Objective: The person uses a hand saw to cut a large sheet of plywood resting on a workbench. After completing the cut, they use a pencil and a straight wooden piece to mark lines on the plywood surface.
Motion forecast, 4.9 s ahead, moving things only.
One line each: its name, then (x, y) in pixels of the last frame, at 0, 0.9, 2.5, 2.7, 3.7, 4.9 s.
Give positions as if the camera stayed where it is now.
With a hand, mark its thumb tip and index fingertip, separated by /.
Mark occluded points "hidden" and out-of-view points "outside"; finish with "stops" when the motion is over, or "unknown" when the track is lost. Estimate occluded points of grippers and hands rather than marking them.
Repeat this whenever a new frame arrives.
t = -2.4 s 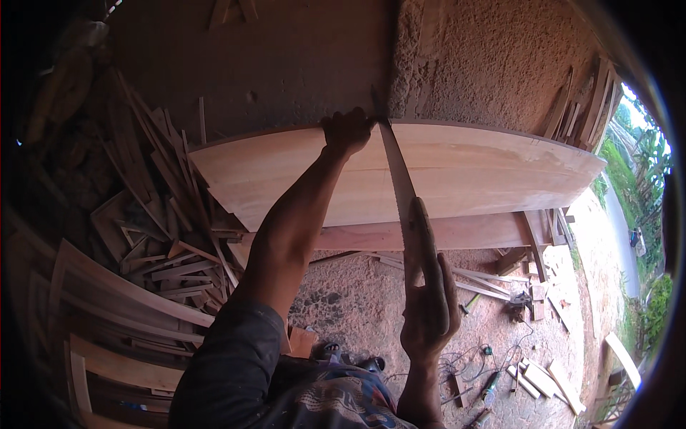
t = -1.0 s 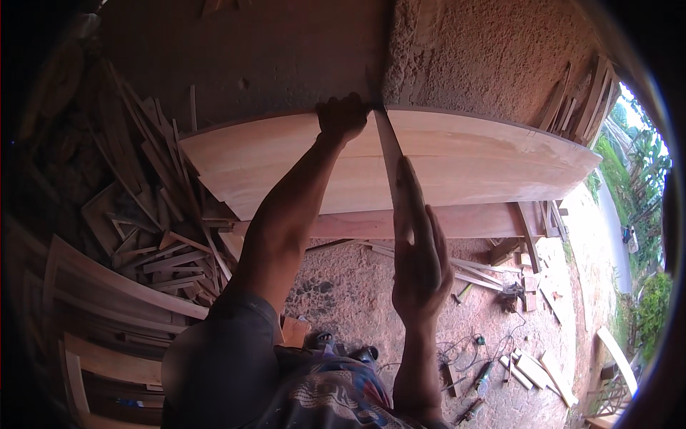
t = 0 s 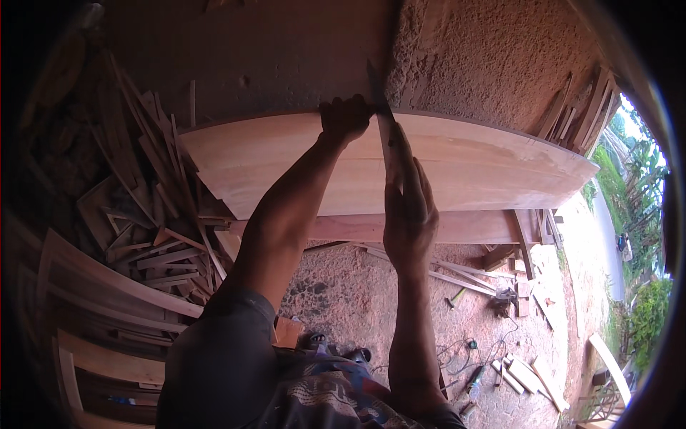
hand saw: (394, 145) (398, 195) (454, 168) (512, 201) (593, 229) (561, 203)
large pale plywood sheet: (367, 165) (364, 163) (357, 174) (376, 166) (484, 172) (471, 190)
left hand: (371, 111)/(367, 111) (360, 110)/(365, 112) (385, 110)/(369, 109) (378, 123)/(364, 109) (473, 112)/(453, 109) (394, 145)/(379, 150)
right hand: (389, 184)/(408, 151) (399, 245)/(415, 210) (466, 294)/(448, 305) (474, 322)/(484, 308) (524, 285)/(529, 277) (488, 225)/(488, 222)

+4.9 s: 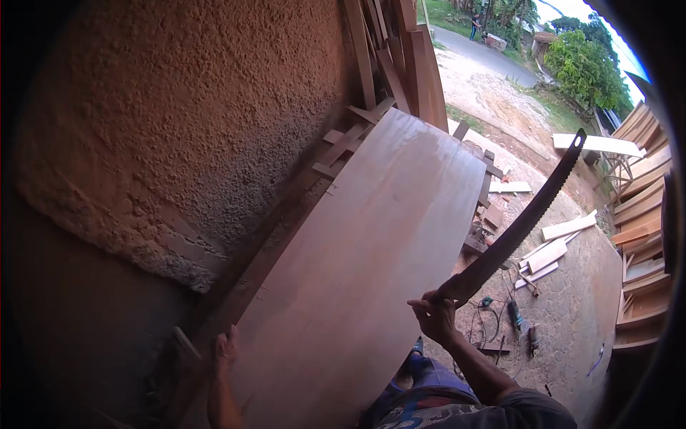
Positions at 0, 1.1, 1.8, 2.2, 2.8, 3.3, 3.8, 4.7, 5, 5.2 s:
hand saw: (514, 236) (336, 316) (336, 330) stops
large pale plywood sheet: (354, 279) (360, 269) (340, 276) (334, 295) (337, 290) (333, 288) (335, 296) stops
left hand: (233, 326)/(230, 337) (273, 385)/(255, 377) (351, 402)/(333, 411) (336, 414)/(319, 421) (364, 395)/(351, 402) (407, 206)/(390, 199) (405, 199)/(388, 192) stops
right hand: (415, 309)/(412, 307) (409, 336)/(399, 333) (456, 181)/(463, 182) (455, 197)/(462, 199) (455, 197)/(461, 198) (457, 201)/(459, 200) (465, 204)/(465, 202) (465, 192)/(459, 182) (464, 202)/(457, 190) (463, 201)/(458, 190)

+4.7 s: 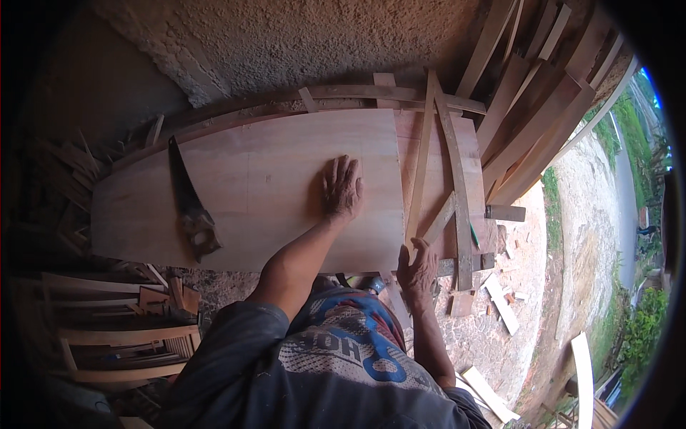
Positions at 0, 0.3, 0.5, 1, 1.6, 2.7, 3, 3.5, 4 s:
green pencil: (474, 235) (474, 235) (474, 235) (474, 235) (466, 227) (482, 210) (474, 204) (477, 212) (476, 213)
left hand: (360, 182)/(353, 161) (358, 182)/(352, 162) (358, 182)/(352, 162) (350, 182)/(346, 162) (347, 181)/(345, 162) (345, 183)/(342, 162) (375, 163)/(374, 143) (498, 112)/(491, 98) (494, 100)/(485, 98)
right hand: (403, 248)/(412, 235) (391, 253)/(402, 238) (394, 251)/(404, 239) (429, 239)/(441, 225) (468, 233)/(468, 228) (483, 217)/(484, 213) (475, 212)/(477, 211) (479, 220)/(480, 215) (478, 222)/(479, 214)

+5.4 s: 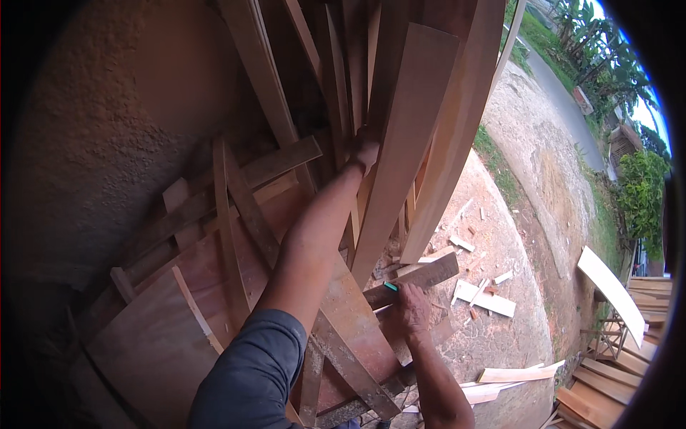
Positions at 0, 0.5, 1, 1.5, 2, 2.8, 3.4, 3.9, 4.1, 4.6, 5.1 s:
green pencil: (391, 286) (397, 289) (396, 285) (397, 271) (345, 370) (226, 274) (221, 273) (208, 263) stops
long pale wooden beam: hidden (380, 118) (356, 47) hidden (57, 268) (154, 289) (159, 291) (157, 283) (155, 282) (155, 282) (143, 290)
left hand: (389, 138)/(383, 130) (388, 146)/(375, 136) outside unknown
right hand: (399, 301)/(400, 290) (403, 301)/(403, 291) (401, 296)/(402, 288) (402, 281)/(403, 278) (338, 362)/(349, 355) (233, 274)/(212, 248) (233, 277)/(214, 253) (217, 261)/(205, 244) (216, 267)/(208, 246) (215, 272)/(208, 245) (215, 276)/(205, 245)

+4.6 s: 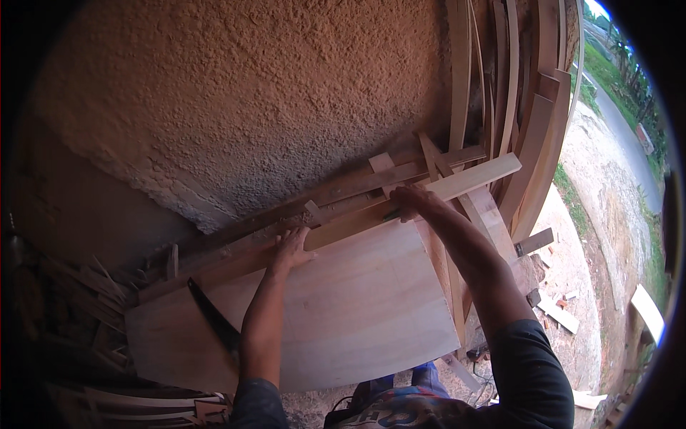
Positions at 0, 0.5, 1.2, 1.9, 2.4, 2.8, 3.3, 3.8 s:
long pale wooden beam: (338, 230) (319, 236) stops
left hand: (315, 258)/(306, 231) (361, 240)/(350, 217) (378, 234)/(367, 205) stops
right hand: (405, 222)/(397, 203) (403, 225)/(397, 203) (403, 224)/(397, 203) (403, 225)/(397, 203) (402, 223)/(387, 194) (402, 225)/(383, 196) (401, 225)/(382, 194) (401, 224)/(389, 188)

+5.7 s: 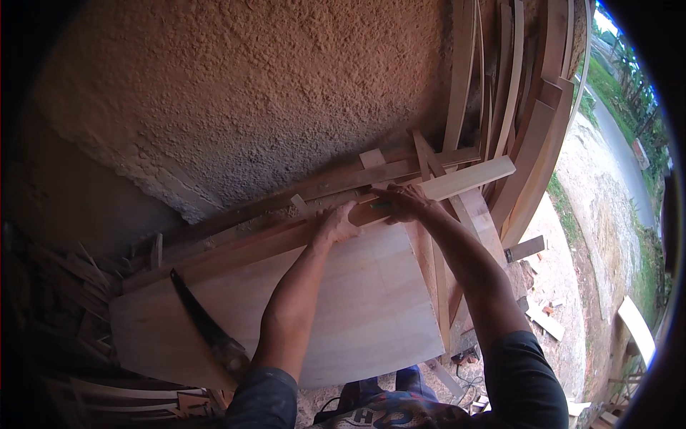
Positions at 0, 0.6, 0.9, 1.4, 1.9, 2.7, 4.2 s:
green pencil: (384, 206) (412, 188) (411, 219) (390, 227) (386, 225) (396, 186) (440, 347)
long pale wooden beam: (311, 231) (309, 232) (306, 233) (304, 235) (306, 233) (306, 234) (393, 246)
left hand: (363, 236)/(353, 203) (367, 215)/(361, 201) (366, 216)/(360, 202) (367, 215)/(360, 204) (366, 216)/(359, 203) (366, 217)/(359, 203) (369, 206)/(361, 193)
right hand: (390, 225)/(371, 190) (404, 199)/(401, 193) (389, 225)/(392, 227) (379, 234)/(374, 228) (375, 232)/(372, 227) (401, 212)/(394, 199) (424, 379)/(433, 351)

